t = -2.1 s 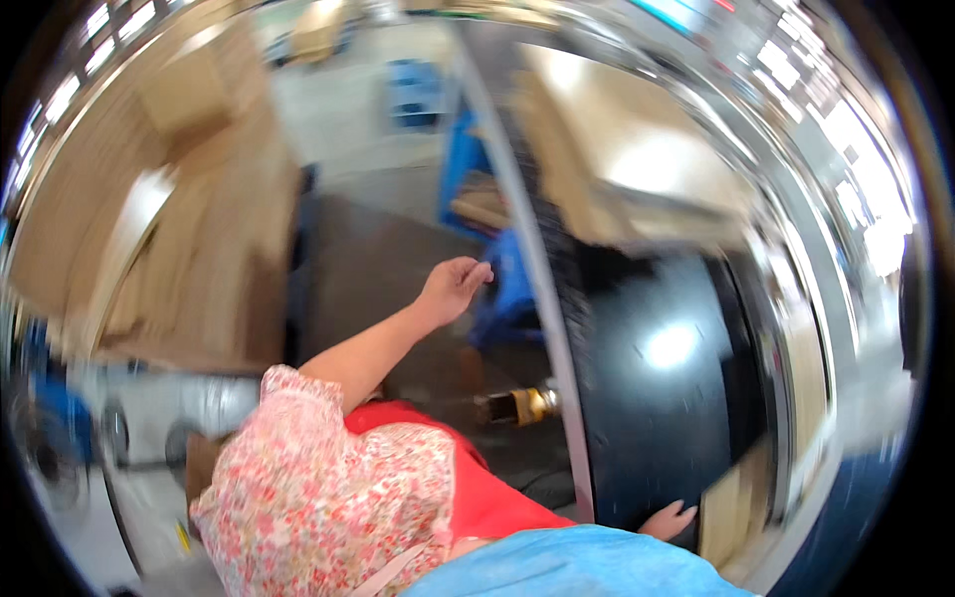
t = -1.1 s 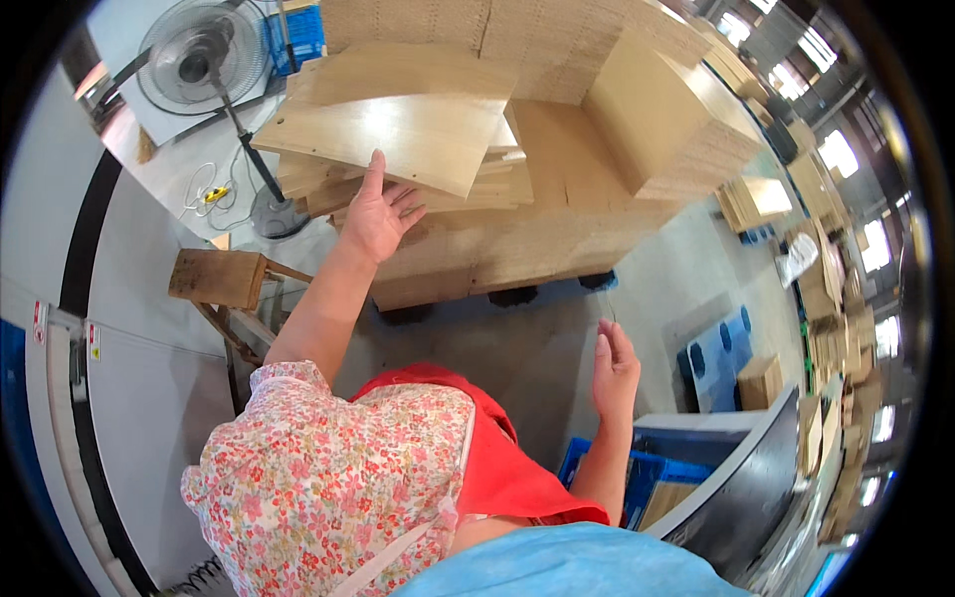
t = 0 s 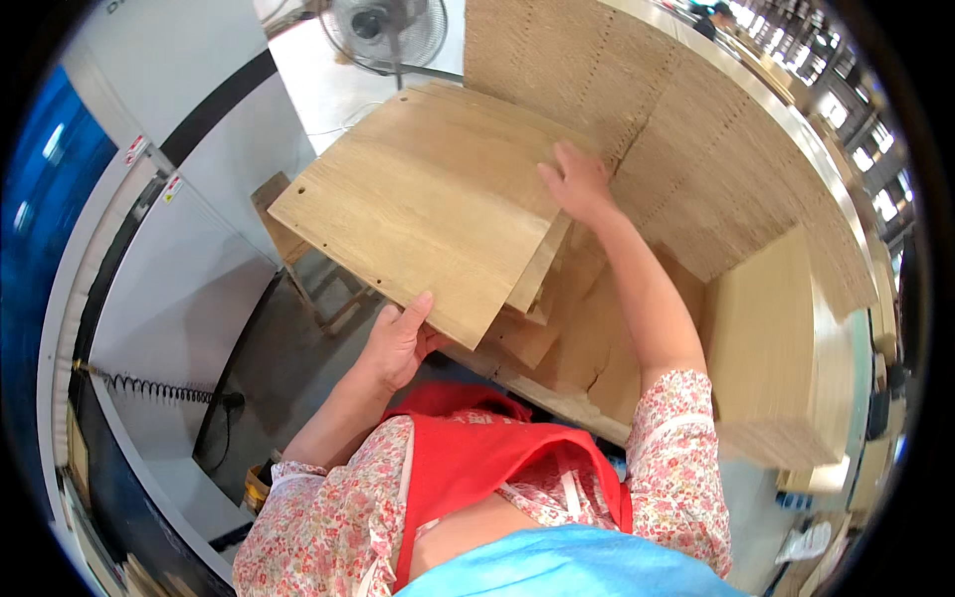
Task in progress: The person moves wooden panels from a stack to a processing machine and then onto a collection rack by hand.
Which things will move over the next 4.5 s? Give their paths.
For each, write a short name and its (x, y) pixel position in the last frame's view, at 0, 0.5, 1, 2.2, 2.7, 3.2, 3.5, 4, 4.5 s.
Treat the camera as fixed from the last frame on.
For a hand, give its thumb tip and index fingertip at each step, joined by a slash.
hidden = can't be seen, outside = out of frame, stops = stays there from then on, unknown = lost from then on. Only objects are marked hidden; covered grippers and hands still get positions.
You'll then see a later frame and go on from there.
bunch of drilled wooden panels: (425, 206) (434, 206) (454, 243) (456, 263) (441, 94) (435, 96) (437, 99) (438, 105) (432, 100)
left hand: (426, 291)/(438, 280) (381, 271)/(390, 260) (332, 274)/(341, 271) (330, 260)/(344, 265) (291, 170)/(281, 152) (266, 166)/(285, 151) (260, 181)/(284, 164) (276, 215)/(296, 199) (306, 217)/(304, 201)
right hand: (542, 167)/(557, 147) (526, 123)/(540, 117) (563, 245)/(580, 217) (561, 300)/(565, 291) (557, 191)/(601, 149) (575, 163)/(586, 133) (585, 175)/(593, 144) (583, 200)/(596, 168) (583, 194)/(590, 165)

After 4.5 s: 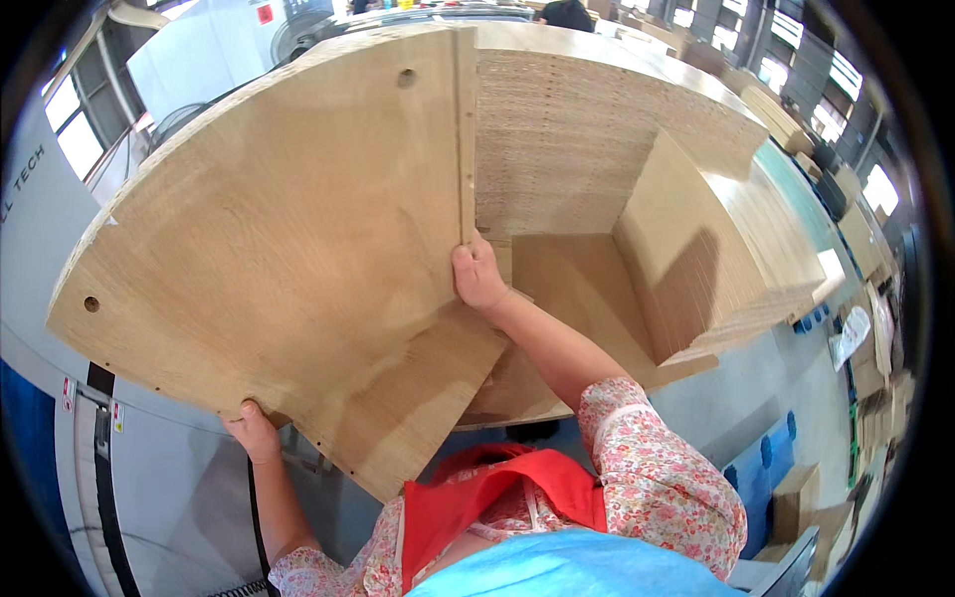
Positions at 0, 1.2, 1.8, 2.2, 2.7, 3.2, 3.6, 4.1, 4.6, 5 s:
bunch of drilled wooden panels: (284, 239) (760, 270) (778, 282) (775, 277) (794, 267) (799, 252) (790, 233) (789, 231) (774, 219) (747, 214)
left hand: (242, 398)/(232, 383) (682, 232)/(659, 262) (740, 287)/(699, 224) (736, 345)/(712, 284) (760, 322)/(739, 286) (759, 289)/(753, 268) (751, 266)/(747, 246) (762, 264)/(734, 206) (729, 257)/(696, 213) (711, 282)/(693, 254)
right hand: (454, 247)/(446, 213) (829, 288)/(806, 290) (843, 288)/(822, 288) (827, 286)/(817, 260) (835, 313)/(818, 267) (824, 296)/(832, 266) (818, 270)/(817, 248) (813, 260)/(810, 236) (813, 258)/(801, 235) (798, 242)/(774, 229)

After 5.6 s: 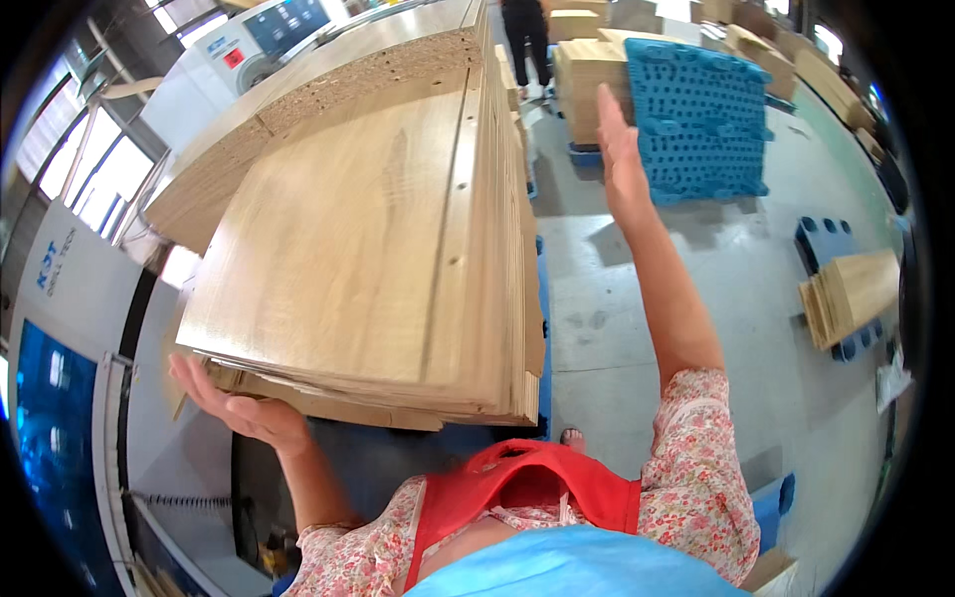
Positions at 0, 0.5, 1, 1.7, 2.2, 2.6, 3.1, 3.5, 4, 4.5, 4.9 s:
bunch of drilled wooden panels: (343, 239) (353, 239) (356, 241) (326, 190) stops
left hand: (231, 403)/(189, 356) (317, 423)/(273, 356) (332, 384)/(276, 356) (305, 370)/(259, 366) (314, 345)/(240, 346) (312, 332)/(243, 325) (255, 342)/(207, 332) (231, 351)/(192, 346) (303, 333)/(240, 312) (408, 514)/(407, 513) (393, 549)/(399, 550)
right hand: (635, 129)/(606, 90) (483, 22)/outside (472, 30)/(468, 9) (476, 135)/(471, 106) (450, 280)/(455, 233) (475, 430)/(463, 404) (480, 466)/(465, 443) (484, 486)/(470, 463) (480, 494)/(468, 480) (478, 497)/(477, 489) (425, 503)/(428, 500)

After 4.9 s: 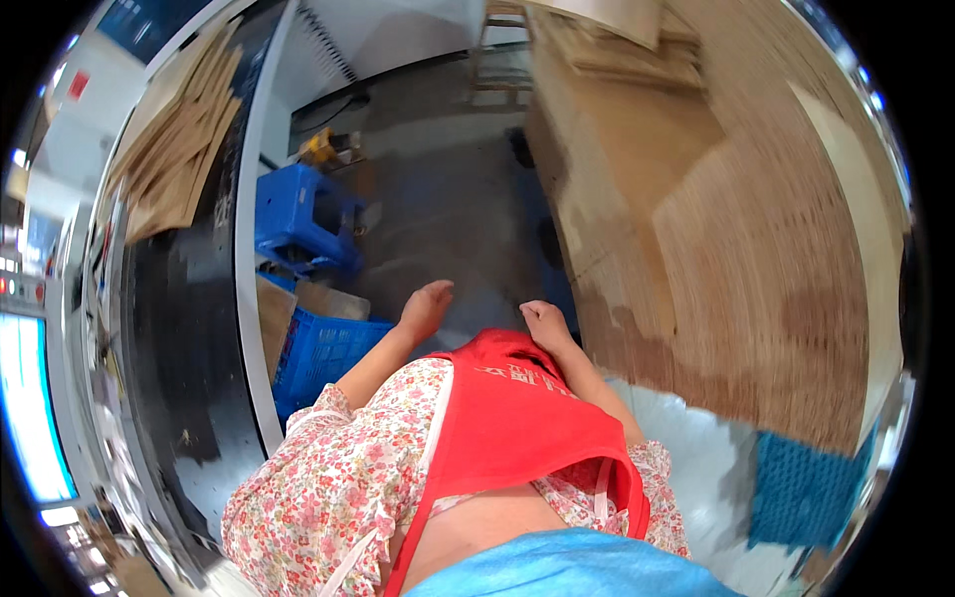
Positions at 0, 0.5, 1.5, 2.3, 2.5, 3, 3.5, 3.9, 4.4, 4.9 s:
bunch of drilled wooden panels: (604, 18) (604, 18) outside outside outside outside outside outside outside outside
left hand: (451, 293)/(449, 298) (445, 254)/(441, 249) (452, 44)/(456, 57) outside/(538, 12) (541, 1)/(548, 13) outside/(524, 6) outside outside outside outside
right hand: (524, 309)/(524, 309) (483, 207)/(490, 217) (569, 32)/(559, 40) (657, 15)/(679, 27) (655, 14)/(677, 26) (645, 21)/(668, 36) (645, 32)/(665, 57) outside outside/(683, 1) outside/(674, 16)

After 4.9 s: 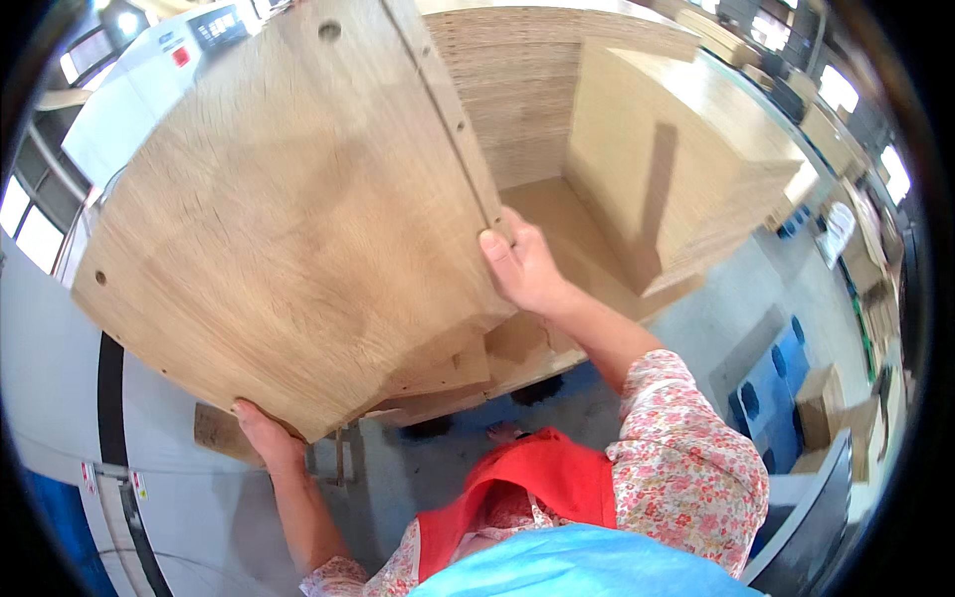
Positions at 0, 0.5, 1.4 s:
bunch of drilled wooden panels: (298, 231) (656, 169) (673, 140)
left hand: (228, 397)/(243, 380) (393, 135)/(426, 157) (662, 69)/(628, 96)
right hand: (482, 234)/(480, 202) (818, 160)/(781, 156) (807, 149)/(787, 155)

